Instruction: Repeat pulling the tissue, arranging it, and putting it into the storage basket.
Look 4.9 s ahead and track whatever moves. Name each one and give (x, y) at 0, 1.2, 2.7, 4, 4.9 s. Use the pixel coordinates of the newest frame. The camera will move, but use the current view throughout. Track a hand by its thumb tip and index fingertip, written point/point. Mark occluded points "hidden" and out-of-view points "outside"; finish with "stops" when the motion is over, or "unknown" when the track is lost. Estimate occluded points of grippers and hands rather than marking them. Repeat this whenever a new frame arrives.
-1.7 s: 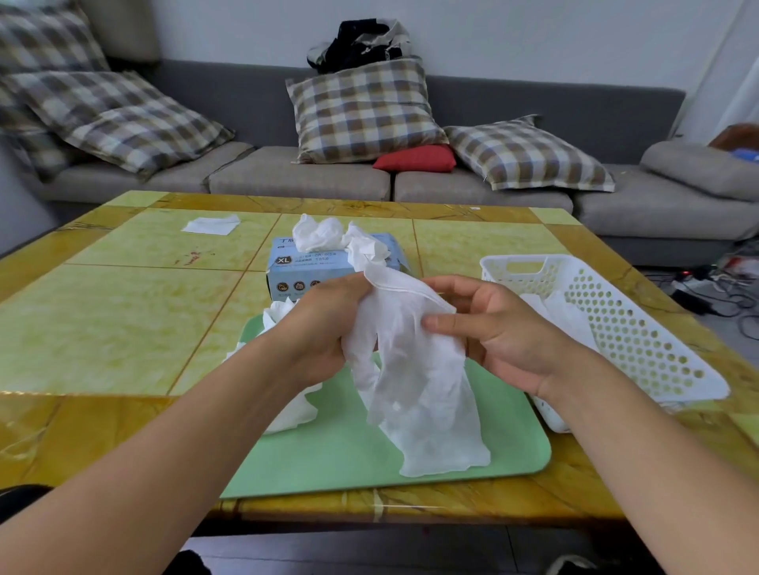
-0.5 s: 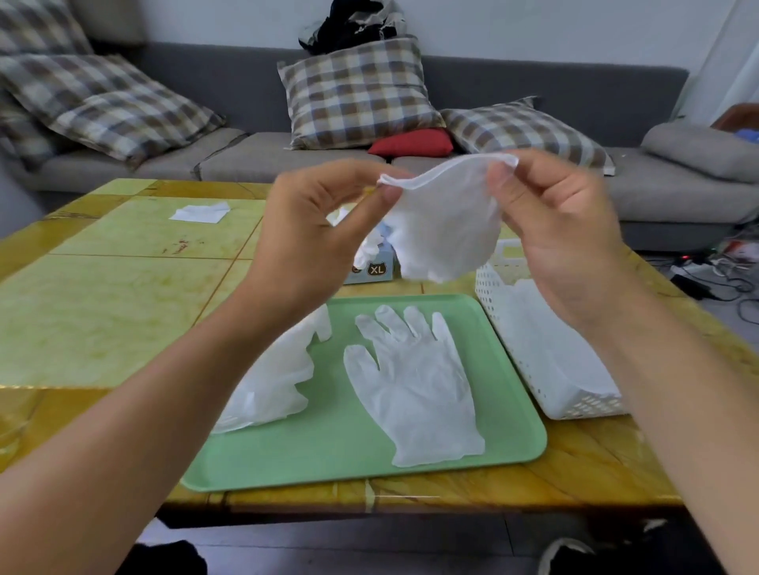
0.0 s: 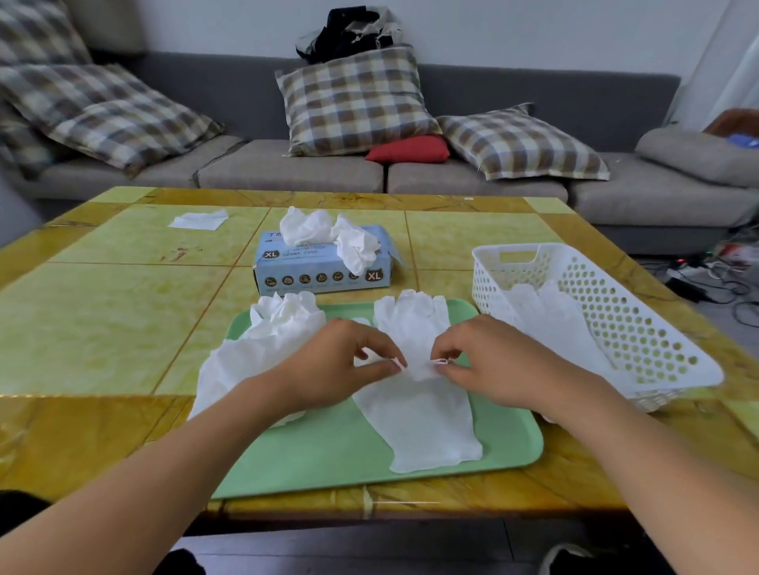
white disposable glove: (413, 330) (412, 384) (677, 224) (604, 330) (568, 329)
white disposable glove: (425, 421) (422, 472) hidden hidden hidden
left hand: (396, 365)/(405, 365) (396, 463)/(407, 445) (659, 118)/(654, 143) (558, 376)/(562, 383) (409, 278)/(416, 279)
right hand: (435, 364)/(432, 368) (462, 448)/(459, 442) (720, 122)/(692, 121) (628, 385)/(595, 371) (485, 282)/(476, 273)

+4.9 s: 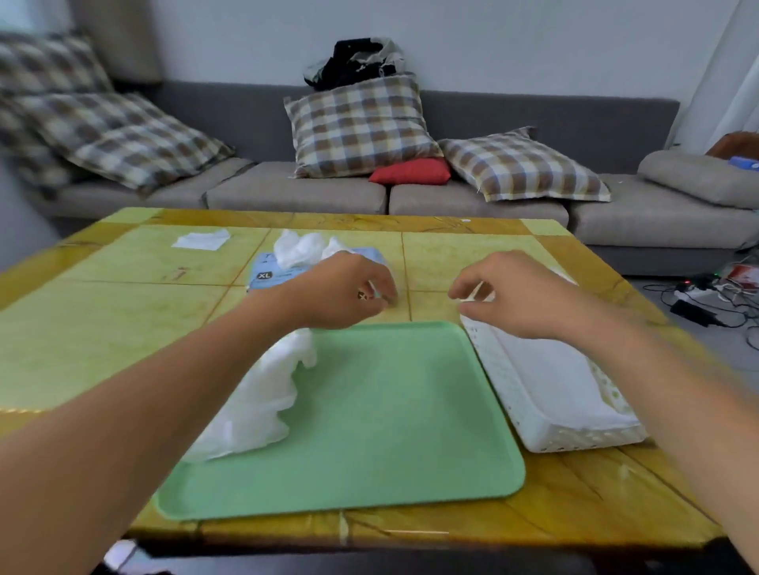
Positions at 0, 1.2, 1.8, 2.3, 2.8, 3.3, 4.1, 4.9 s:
white disposable glove: hidden (259, 386) (363, 328) (383, 343) (389, 352) (364, 345) (380, 389) (382, 450)
left hand: (385, 301)/(392, 302) (235, 382)/(254, 333) (357, 386)/(357, 318) (373, 296)/(394, 314) (387, 305)/(383, 291) (378, 281)/(377, 288) (388, 473)/(388, 460) (238, 362)/(225, 367)
right hand: (459, 306)/(451, 296) (278, 436)/(275, 377) (409, 327)/(375, 312) (401, 312)/(391, 312) (396, 311)/(387, 297) (386, 302)/(385, 299) (428, 459)/(422, 446) (191, 443)/(224, 414)

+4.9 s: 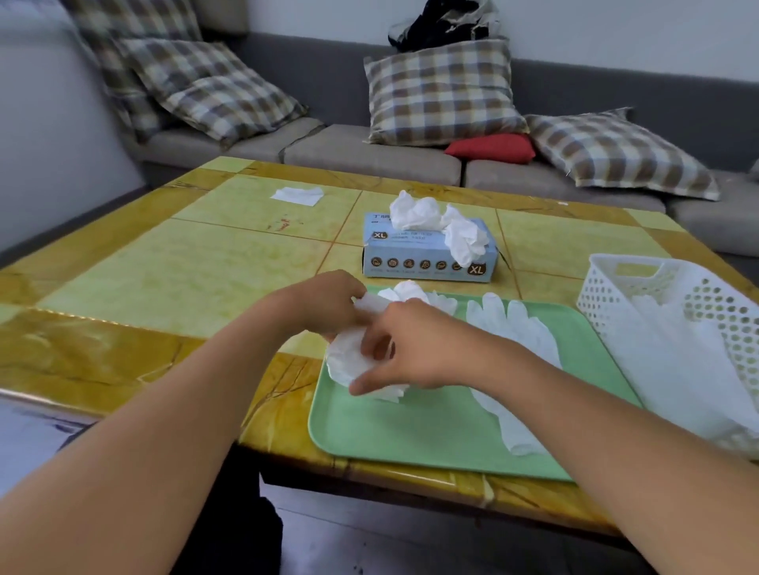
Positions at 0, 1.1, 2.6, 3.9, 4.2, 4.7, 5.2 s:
white disposable glove: (362, 350) (422, 346) (535, 321) (552, 368) (554, 377) (533, 291) (529, 349)
left hand: (376, 316)/(360, 319) (365, 356)/(393, 303) (555, 274)/(565, 253) (547, 294)/(543, 315) (528, 302)/(526, 328) (512, 315)/(512, 301) (530, 394)/(538, 392)
right hand: (352, 385)/(372, 363) (465, 384)/(461, 390) (609, 256)/(589, 227) (562, 310)/(546, 317) (559, 315)/(544, 324) (548, 322)/(542, 316) (571, 402)/(555, 398)

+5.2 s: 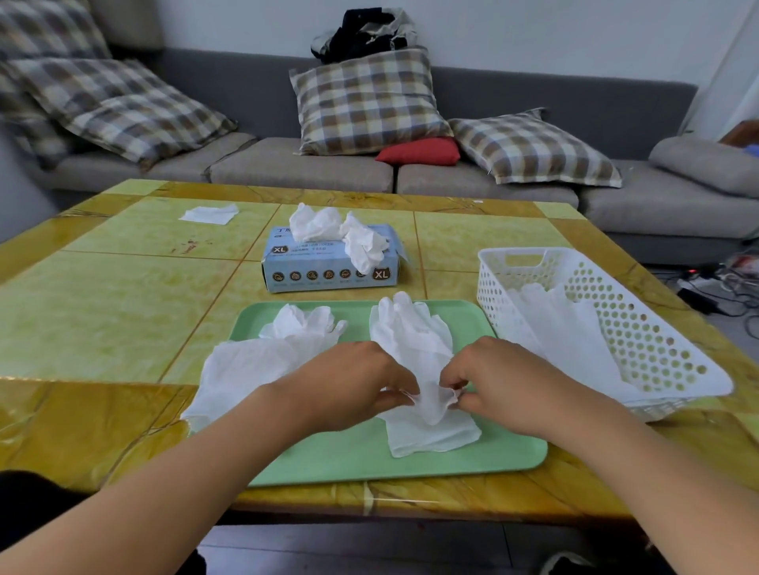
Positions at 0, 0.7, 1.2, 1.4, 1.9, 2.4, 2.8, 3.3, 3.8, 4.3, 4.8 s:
white disposable glove: (415, 350) (412, 365) (412, 377) (412, 382) (414, 368) (416, 376) (415, 367) (423, 337) (435, 311) (668, 237) (612, 198)
left hand: (413, 395)/(424, 391) (400, 399)/(398, 397) (411, 430)/(395, 389) (404, 434)/(408, 377) (416, 419)/(411, 389) (406, 425)/(398, 396) (399, 468)/(424, 386) (415, 287)/(419, 301) (434, 233)/(447, 245) (678, 106)/(662, 123) (618, 168)/(614, 166)
right hand: (456, 397)/(444, 394) (414, 348)/(427, 384) (409, 369)/(412, 329) (405, 357)/(409, 331) (419, 385)/(434, 383) (466, 461)/(439, 421) (453, 416)/(450, 419) (460, 288)/(414, 299) (492, 232)/(464, 235) (712, 104)/(692, 101) (649, 178)/(634, 162)

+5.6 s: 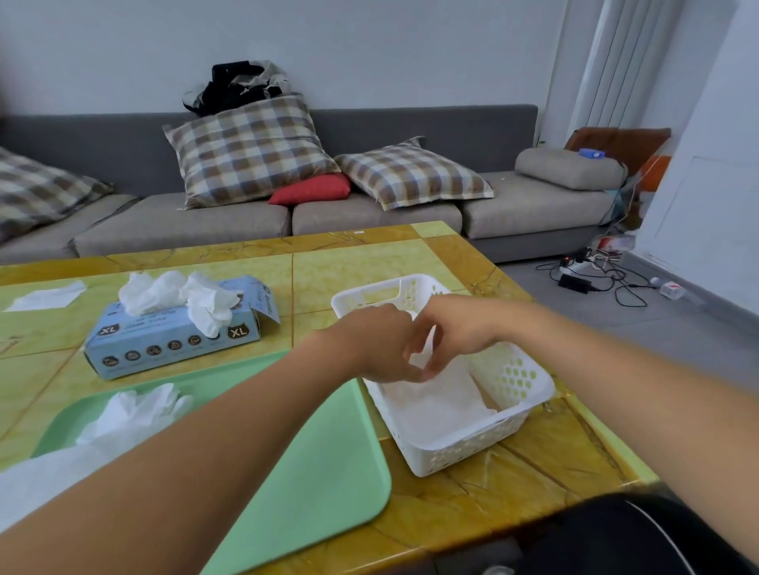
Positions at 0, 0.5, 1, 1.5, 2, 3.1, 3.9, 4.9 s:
white disposable glove: (433, 391) (432, 386) (422, 386) (391, 367) stops
white disposable glove: hidden hidden hidden hidden (54, 515) (160, 439) (159, 480) (181, 426)
left hand: (432, 375)/(402, 367) (429, 399)/(398, 370) (410, 422)/(403, 363) (291, 330)/(299, 330) (60, 470)/(72, 427) (132, 443)/(148, 388) (109, 423)/(112, 389) (174, 433)/(185, 365)
right hand: (426, 380)/(409, 352) (442, 412)/(386, 327) (453, 422)/(393, 341) (281, 339)/(298, 321) (61, 517)/(60, 466) (179, 469)/(161, 475) (174, 453)/(159, 457) (192, 380)/(204, 367)

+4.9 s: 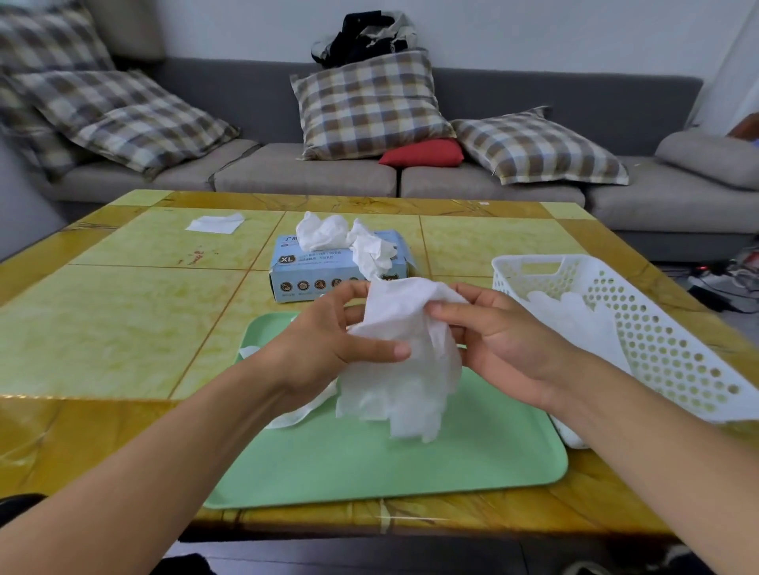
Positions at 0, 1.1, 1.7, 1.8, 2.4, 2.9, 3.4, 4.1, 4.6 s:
white disposable glove: (403, 356) (418, 366) (419, 337) (430, 356) (440, 260) (434, 382) (429, 373) (414, 366) (414, 366)
white disposable glove: hidden hidden hidden hidden (317, 340) (317, 340) (317, 340) (295, 370) (341, 370)
left hand: (407, 360)/(394, 302) (425, 312)/(432, 311) (385, 271)/(414, 281) (398, 268)/(419, 285) (409, 235)/(420, 211) (403, 427)/(406, 420) (404, 418)/(407, 414) (289, 397)/(323, 335) (291, 366)/(320, 326)
right hand: (420, 317)/(408, 307) (400, 359)/(378, 305) (451, 302)/(425, 295) (451, 305)/(426, 301) (482, 235)/(477, 212) (473, 421)/(464, 427) (431, 436)/(429, 430) (309, 398)/(305, 393) (378, 412)/(373, 421)

